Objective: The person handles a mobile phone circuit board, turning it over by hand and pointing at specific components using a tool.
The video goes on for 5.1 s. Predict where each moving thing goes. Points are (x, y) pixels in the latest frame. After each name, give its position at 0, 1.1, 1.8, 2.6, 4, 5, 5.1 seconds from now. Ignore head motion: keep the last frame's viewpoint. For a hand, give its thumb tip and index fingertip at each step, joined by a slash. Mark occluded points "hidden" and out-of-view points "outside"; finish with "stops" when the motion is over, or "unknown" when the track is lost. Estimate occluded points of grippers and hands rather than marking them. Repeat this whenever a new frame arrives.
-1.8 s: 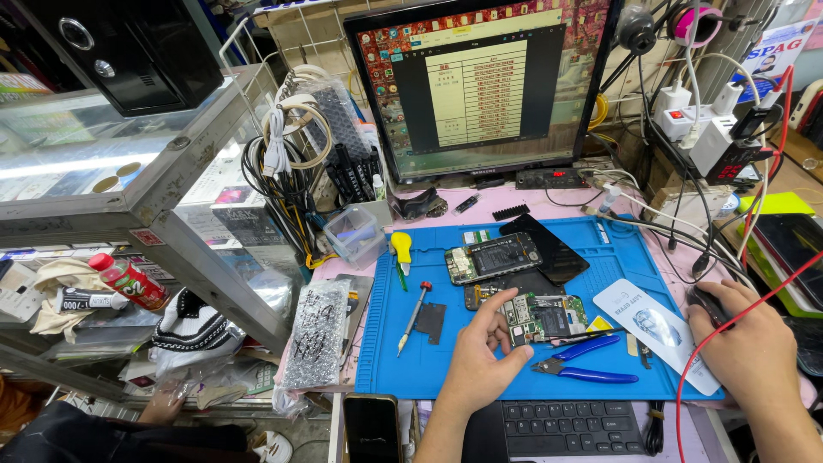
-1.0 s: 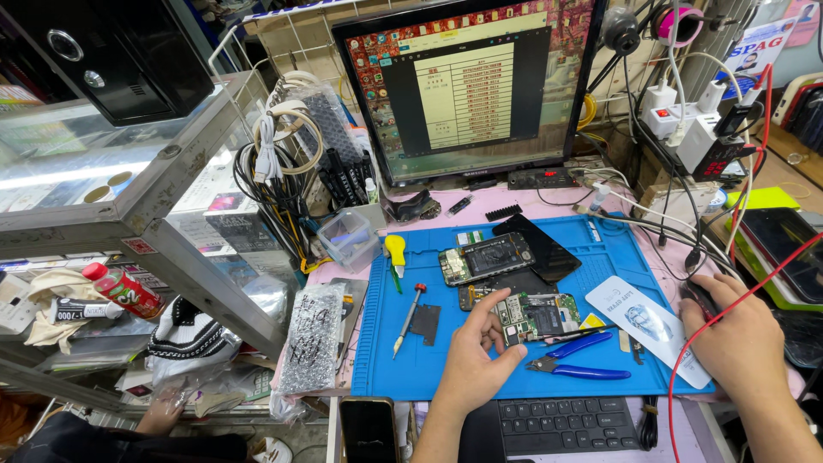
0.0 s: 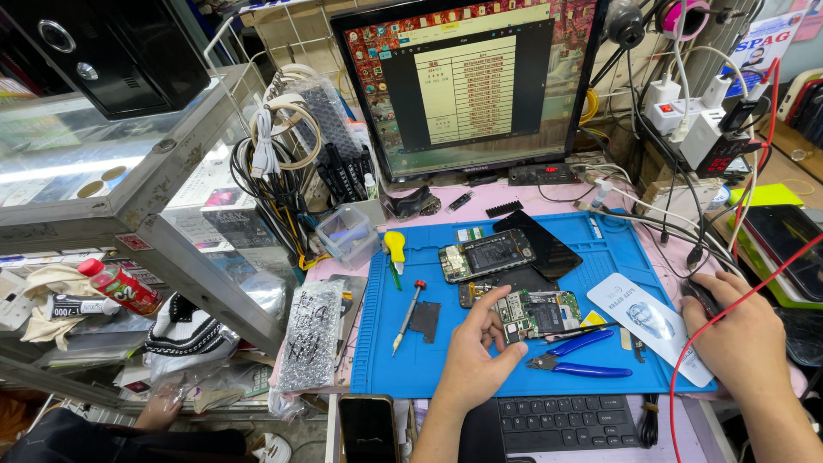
green phone circuit board: (516, 316) (515, 316) (515, 318) (516, 318) hidden (497, 307) (495, 306)

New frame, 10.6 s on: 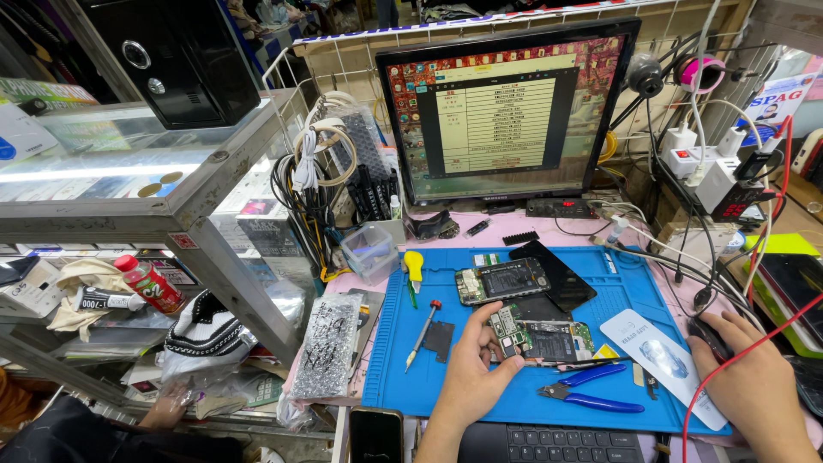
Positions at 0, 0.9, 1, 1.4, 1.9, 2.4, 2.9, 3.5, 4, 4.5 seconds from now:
green phone circuit board: (509, 332) (510, 330) (511, 330) (512, 334) (551, 342) (587, 359) stops
left hand: (521, 362)/(500, 305) (522, 361)/(494, 296) (522, 361)/(494, 297) (523, 364)/(500, 300) (560, 389)/(534, 306) (593, 416)/(570, 313) (595, 420)/(576, 315) (596, 423)/(578, 316) (599, 422)/(580, 316) (589, 418)/(573, 319)

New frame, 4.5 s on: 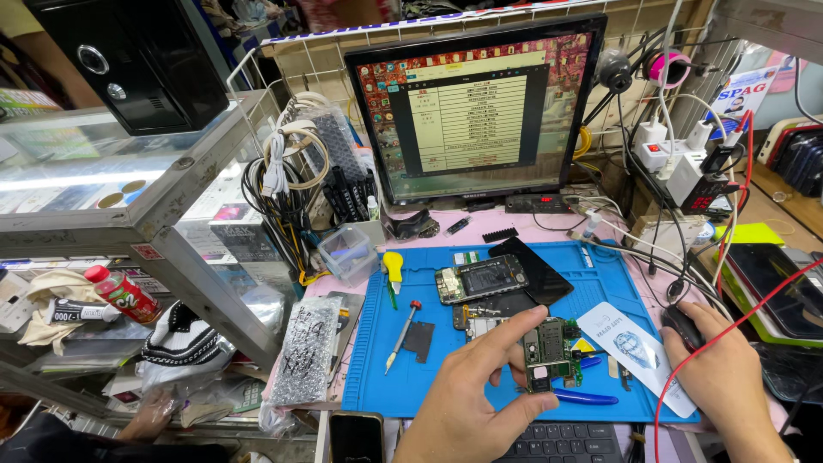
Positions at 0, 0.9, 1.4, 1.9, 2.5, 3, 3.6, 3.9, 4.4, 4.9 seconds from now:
green phone circuit board: (552, 354) (504, 327) (489, 332) (491, 331) (455, 311) (445, 307) (443, 311) (445, 312) (451, 312) (437, 326)
left hand: (553, 408)/(537, 311) (513, 361)/(496, 297) (501, 364)/(483, 306) (501, 361)/(483, 305) (469, 339)/(439, 286) (457, 335)/(424, 284) (457, 336)/(424, 286) (458, 338)/(426, 289) (464, 341)/(432, 289) (454, 346)/(433, 293)
right hand: (665, 332)/(684, 306) (664, 332)/(681, 306) (659, 330)/(672, 308) (661, 332)/(675, 308) (662, 332)/(675, 311) (662, 332)/(675, 313) (663, 332)/(676, 312) (663, 335)/(676, 315) (661, 335)/(673, 313) (699, 328)/(714, 313)

